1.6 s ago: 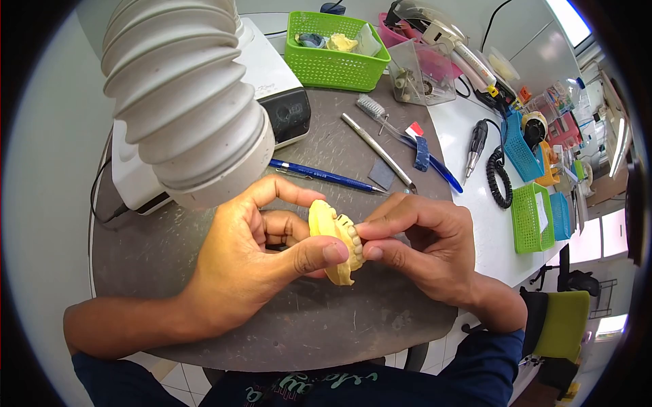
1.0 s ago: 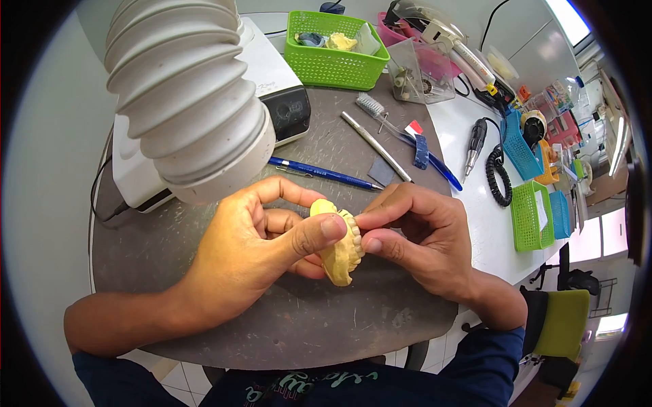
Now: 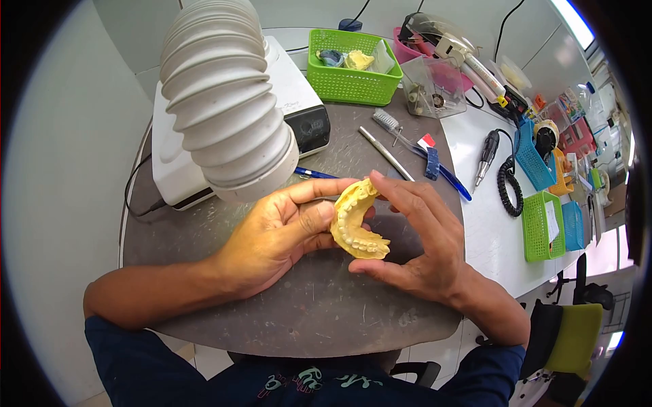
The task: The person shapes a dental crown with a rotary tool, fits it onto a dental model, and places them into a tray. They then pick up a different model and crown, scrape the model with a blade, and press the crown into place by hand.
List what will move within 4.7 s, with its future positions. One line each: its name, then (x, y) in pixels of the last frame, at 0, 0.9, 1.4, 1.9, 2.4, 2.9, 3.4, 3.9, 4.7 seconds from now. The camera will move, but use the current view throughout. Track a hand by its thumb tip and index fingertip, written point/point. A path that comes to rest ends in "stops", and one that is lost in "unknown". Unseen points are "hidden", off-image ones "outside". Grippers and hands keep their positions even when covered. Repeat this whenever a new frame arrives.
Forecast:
yellow horseshoe-shaped dental model: (354, 224) (366, 222) (363, 204) (356, 204) stops
ivory multi-tooth dental crown bridge: (348, 237) (353, 232) (369, 221) (374, 215) (384, 198) (402, 181) (402, 183) (405, 200) (407, 203)
left hand: (334, 202)/(355, 185) (350, 207)/(373, 191) (347, 199)/(361, 179) (354, 229)/(344, 169) (357, 225)/(346, 168) (347, 214)/(343, 167) (349, 212)/(342, 163) (348, 210)/(343, 165) (355, 224)/(354, 166)
right hand: (357, 265)/(370, 173) (360, 255)/(379, 176) (370, 244)/(383, 162) (373, 236)/(378, 213) (386, 218)/(388, 201) (405, 196)/(399, 188) (405, 197)/(399, 190) (405, 216)/(397, 202) (407, 220)/(398, 204)

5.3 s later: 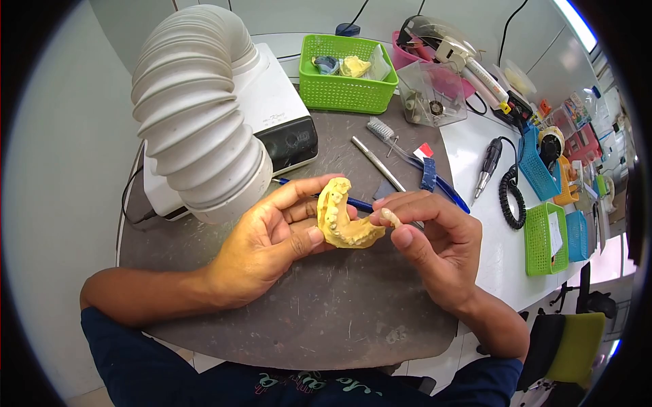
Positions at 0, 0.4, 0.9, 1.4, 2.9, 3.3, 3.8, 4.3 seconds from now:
ivory multi-tooth dental crown bridge: (390, 217) (388, 216) (384, 216) hidden (359, 234) stops

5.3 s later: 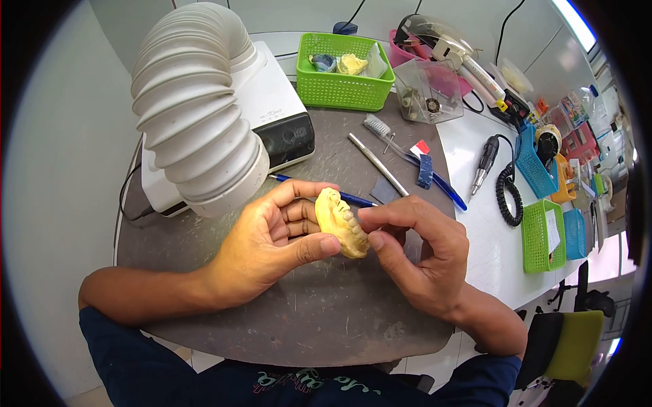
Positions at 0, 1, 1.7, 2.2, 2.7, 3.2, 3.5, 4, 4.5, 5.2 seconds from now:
ivory multi-tooth dental crown bridge: (357, 229) (359, 229) (358, 228) (357, 229) (355, 230) (358, 228) (387, 220) (366, 221) (354, 233) (348, 225)
right hand: (373, 238)/(364, 214) (370, 241)/(372, 215) (380, 234)/(372, 220) (385, 231)/(372, 225) (383, 234)/(370, 224) (361, 245)/(364, 231) (379, 237)/(377, 224) (369, 236)/(369, 223) (361, 246)/(360, 226) (356, 247)/(362, 213)

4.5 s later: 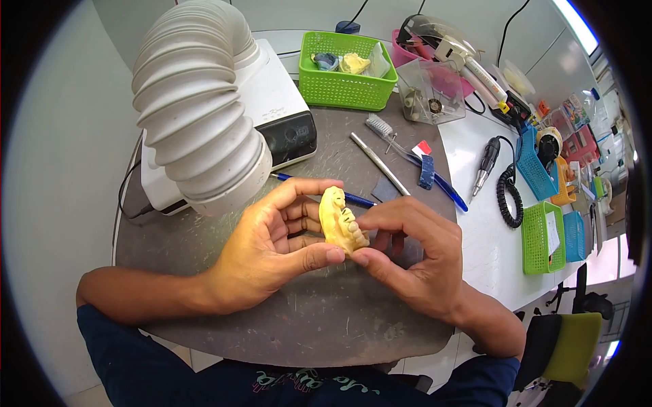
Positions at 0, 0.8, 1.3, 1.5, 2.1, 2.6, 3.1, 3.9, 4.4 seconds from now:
yellow horseshoe-shaped dental model: (339, 222) (342, 214) (347, 218) (346, 223) (349, 222) (348, 219) (339, 217) (517, 179) (505, 99)
ivory multi-tooth dental crown bridge: (357, 233) (350, 225) (341, 241) (337, 243) (338, 241) (341, 239) (337, 233) (517, 185) (509, 105)
left hand: (344, 261)/(341, 185) (329, 227)/(334, 174) (329, 221)/(346, 178) (330, 224)/(348, 182) (330, 223)/(349, 185) (329, 223)/(345, 186) (323, 226)/(335, 191) (329, 271)/(353, 266) (336, 297)/(359, 287)
right hand: (363, 246)/(362, 227) (357, 247)/(364, 213) (349, 261)/(359, 233) (347, 267)/(356, 239) (346, 270)/(357, 235) (348, 264)/(363, 231) (359, 257)/(367, 225) (525, 209)/(532, 190) (521, 124)/(521, 107)

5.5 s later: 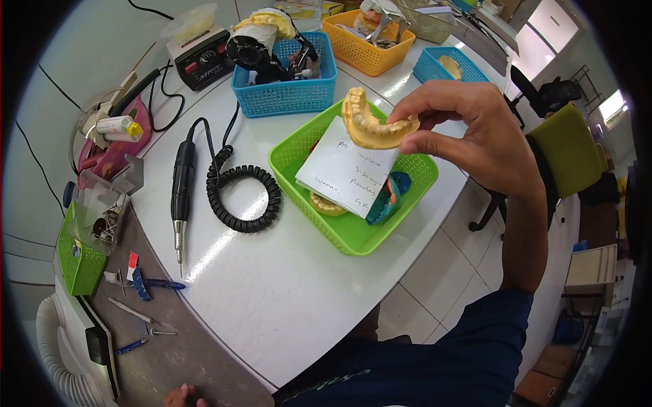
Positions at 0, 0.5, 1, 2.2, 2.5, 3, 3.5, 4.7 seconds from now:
yellow horseshoe-shaped dental model: (373, 125) (438, 83) (488, 52) (453, 86) stops
ivory multi-tooth dental crown bridge: (375, 127) (444, 83) (491, 52) (455, 88) stops
shallow blue plastic tray: (450, 69) (450, 69) (450, 69) (450, 69) (450, 69) (460, 77) (468, 70) (466, 73)
folded white handwritten note: (346, 168) (346, 168) (346, 168) (346, 168) (337, 151) (334, 150) (346, 150) (347, 151)
left hand: (200, 398)/(190, 387) (273, 379)/(268, 360) (365, 330)/(333, 307) (421, 192)/(372, 211) (417, 203)/(343, 192) (423, 211)/(335, 202) (420, 205)/(347, 197) (410, 215)/(345, 210)
right hand: (402, 151)/(398, 120) (466, 105)/(456, 79) (503, 70)/(493, 54) (492, 73)/(488, 64) (502, 101)/(499, 85) (492, 110)/(490, 92) (498, 101)/(496, 82) (492, 107)/(492, 92)

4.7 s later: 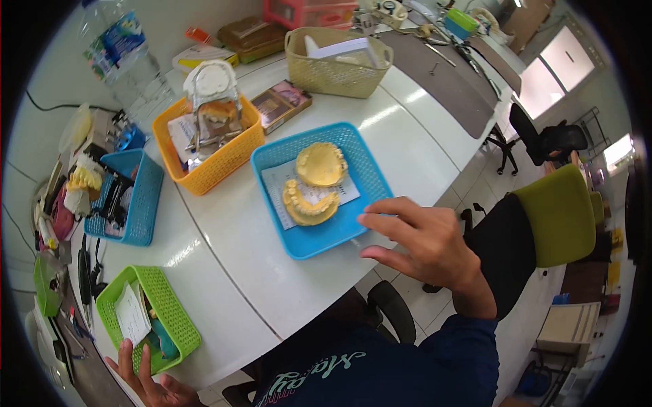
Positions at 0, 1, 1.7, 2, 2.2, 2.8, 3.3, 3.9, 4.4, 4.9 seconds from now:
shallow blue plastic tray: (323, 189) (476, 84) (448, 102) stops
folded white handwritten note: (131, 312) (133, 316) (129, 328) (117, 327) (102, 324) (81, 361) (101, 342) (110, 368) stops
small beige dental crown: hidden hidden hidden hidden hidden hidden (117, 321) (129, 366) (137, 373) (136, 362)
left hand: (156, 376)/(139, 346) (161, 369)/(129, 351) (189, 372)/(146, 355) (180, 376)/(131, 342) (162, 376)/(115, 338) (138, 403)/(102, 374) (144, 366)/(110, 343) (135, 368)/(124, 367) (141, 372)/(131, 373) (141, 364)/(128, 364)
right hand: (371, 245)/(375, 221) (484, 100)/(491, 95) (246, 199)/(227, 179) (151, 310)/(130, 297) (141, 277)/(126, 285) (137, 296)/(136, 292) (116, 326)/(115, 312) (125, 371)/(131, 358) (129, 377)/(140, 371) (128, 361)/(134, 350)

